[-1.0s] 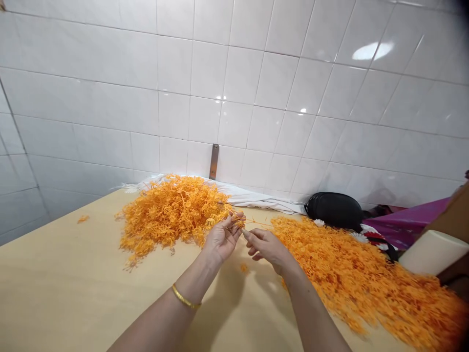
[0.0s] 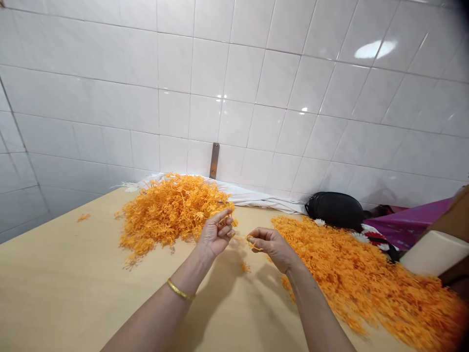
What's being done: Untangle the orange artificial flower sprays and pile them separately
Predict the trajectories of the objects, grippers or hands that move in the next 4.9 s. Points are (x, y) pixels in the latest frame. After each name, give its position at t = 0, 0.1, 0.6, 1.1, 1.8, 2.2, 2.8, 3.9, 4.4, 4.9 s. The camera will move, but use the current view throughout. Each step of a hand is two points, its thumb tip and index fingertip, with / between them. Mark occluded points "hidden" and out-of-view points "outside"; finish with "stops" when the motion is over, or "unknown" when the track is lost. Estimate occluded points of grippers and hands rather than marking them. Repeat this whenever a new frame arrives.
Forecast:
tangled bunch of orange flower sprays: (234, 230) (236, 229) (240, 228) (236, 232) (240, 247) (235, 247) (235, 244) (236, 242) (243, 247) (236, 247)
left hand: (228, 213)/(229, 212) (227, 211)/(229, 216) (236, 223)/(240, 220) (241, 237)/(249, 225) (245, 241)/(249, 245) (240, 240)/(238, 246) (241, 239)/(240, 249) (239, 236)/(236, 249) (250, 244)/(244, 261) (239, 241)/(236, 239)
right hand: (251, 238)/(251, 239) (253, 235)/(256, 240) (252, 231)/(256, 238) (286, 226)/(291, 230) (256, 236)/(260, 239) (251, 252)/(248, 242) (255, 236)/(253, 246) (305, 235)/(308, 229) (274, 236)/(271, 245) (265, 249)/(265, 245)

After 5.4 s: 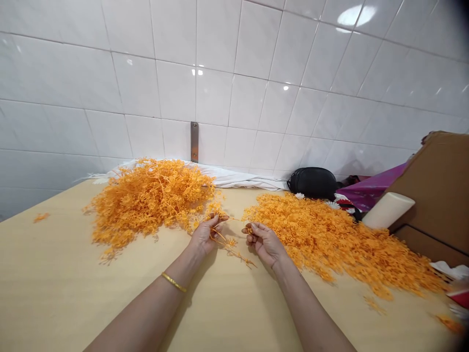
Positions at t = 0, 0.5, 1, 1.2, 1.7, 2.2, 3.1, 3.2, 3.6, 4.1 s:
tangled bunch of orange flower sprays: (221, 225) (220, 225) (224, 226) (224, 225) (222, 223) (218, 221) (226, 227) (223, 226) (223, 223) (223, 208)
left hand: (219, 216)/(218, 217) (215, 216)/(215, 218) (223, 222)/(226, 227) (223, 223)/(225, 227) (221, 223)/(224, 227) (222, 225)/(224, 229) (227, 225)/(226, 227) (226, 223)/(225, 226) (224, 221)/(225, 228) (224, 202)/(225, 208)
right hand: (250, 225)/(250, 226) (253, 219)/(254, 224) (276, 214)/(273, 223) (263, 220)/(262, 226) (260, 218)/(261, 226) (303, 204)/(295, 205) (252, 232)/(254, 242) (270, 228)/(267, 238) (274, 227)/(274, 221) (257, 221)/(261, 226)

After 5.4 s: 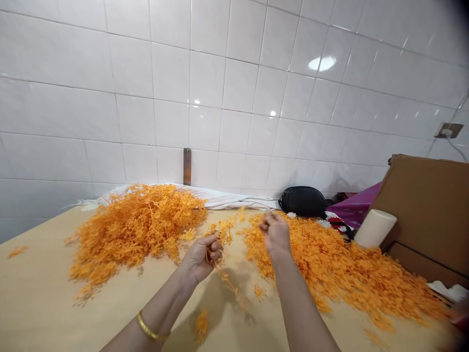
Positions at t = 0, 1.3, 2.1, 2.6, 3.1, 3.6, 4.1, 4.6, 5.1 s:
tangled bunch of orange flower sprays: (221, 241) (199, 218) (180, 218) (148, 188) (214, 236) (226, 244) (225, 240) (221, 245) (222, 255)
right hand: (269, 211)/(274, 218) (239, 227)/(238, 238) (201, 271)/(220, 301) (194, 335)/(186, 335) (249, 250)/(244, 244) (245, 214)/(244, 216) (256, 213)/(260, 214) (250, 214)/(253, 214) (248, 213)/(255, 209)

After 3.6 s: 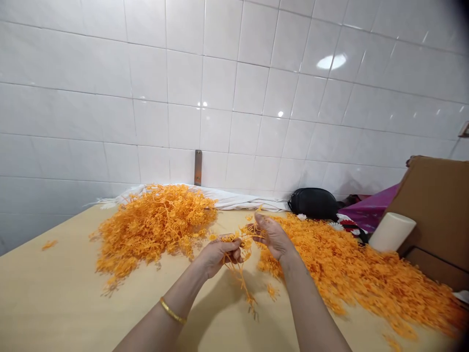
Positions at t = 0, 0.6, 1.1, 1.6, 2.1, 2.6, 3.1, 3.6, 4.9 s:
tangled bunch of orange flower sprays: (242, 242) (240, 239) (236, 243) (237, 253) (247, 265) (248, 271) (242, 257) (242, 253) (239, 252)
left hand: (241, 240)/(242, 245) (235, 237)/(235, 238) (235, 235)/(232, 243) (242, 251)/(235, 249) (247, 249)/(241, 254) (246, 253)/(235, 260) (235, 245)/(232, 244) (245, 251)/(242, 249) (232, 242)/(229, 244)
right hand: (260, 214)/(258, 216) (270, 213)/(273, 214) (264, 214)/(267, 214) (262, 213)/(268, 209) (236, 236)/(236, 238) (282, 212)/(279, 216) (246, 227)/(250, 241) (237, 236)/(244, 243) (241, 232)/(243, 246)

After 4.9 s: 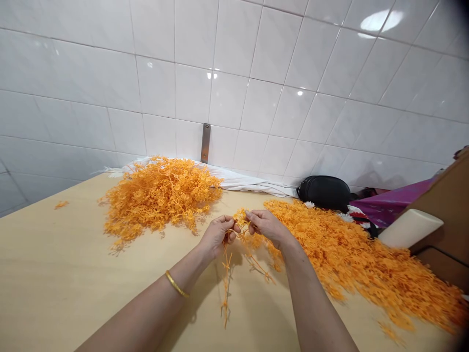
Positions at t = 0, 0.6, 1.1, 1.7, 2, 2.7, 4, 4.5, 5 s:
tangled bunch of orange flower sprays: (241, 231) (242, 232) (239, 235) (241, 233) (242, 236) (241, 238) (235, 219) stops
left hand: (235, 221)/(232, 222) (242, 221)/(236, 225) (234, 219)/(229, 222) (239, 222)/(237, 223) (240, 224)/(238, 227) (234, 222)/(232, 227) (226, 211)/(226, 216) (234, 218)/(225, 222) (232, 215)/(227, 222)

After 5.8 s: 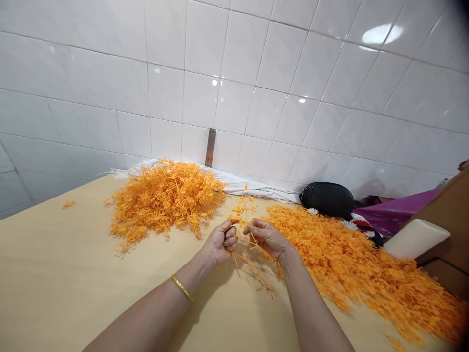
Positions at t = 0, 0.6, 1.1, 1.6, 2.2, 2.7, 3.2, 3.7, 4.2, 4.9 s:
left hand: (232, 219)/(229, 229) (239, 222)/(234, 229) (234, 221)/(238, 225) (238, 224)/(241, 224) (244, 224)/(235, 229) (240, 226)/(233, 235) (240, 227)/(235, 233) (243, 226)/(239, 235) (242, 227)/(241, 226) (244, 228)/(248, 232)
right hand: (250, 228)/(253, 230) (257, 216)/(263, 224) (287, 212)/(293, 217) (253, 225)/(252, 226) (257, 214)/(265, 225) unknown

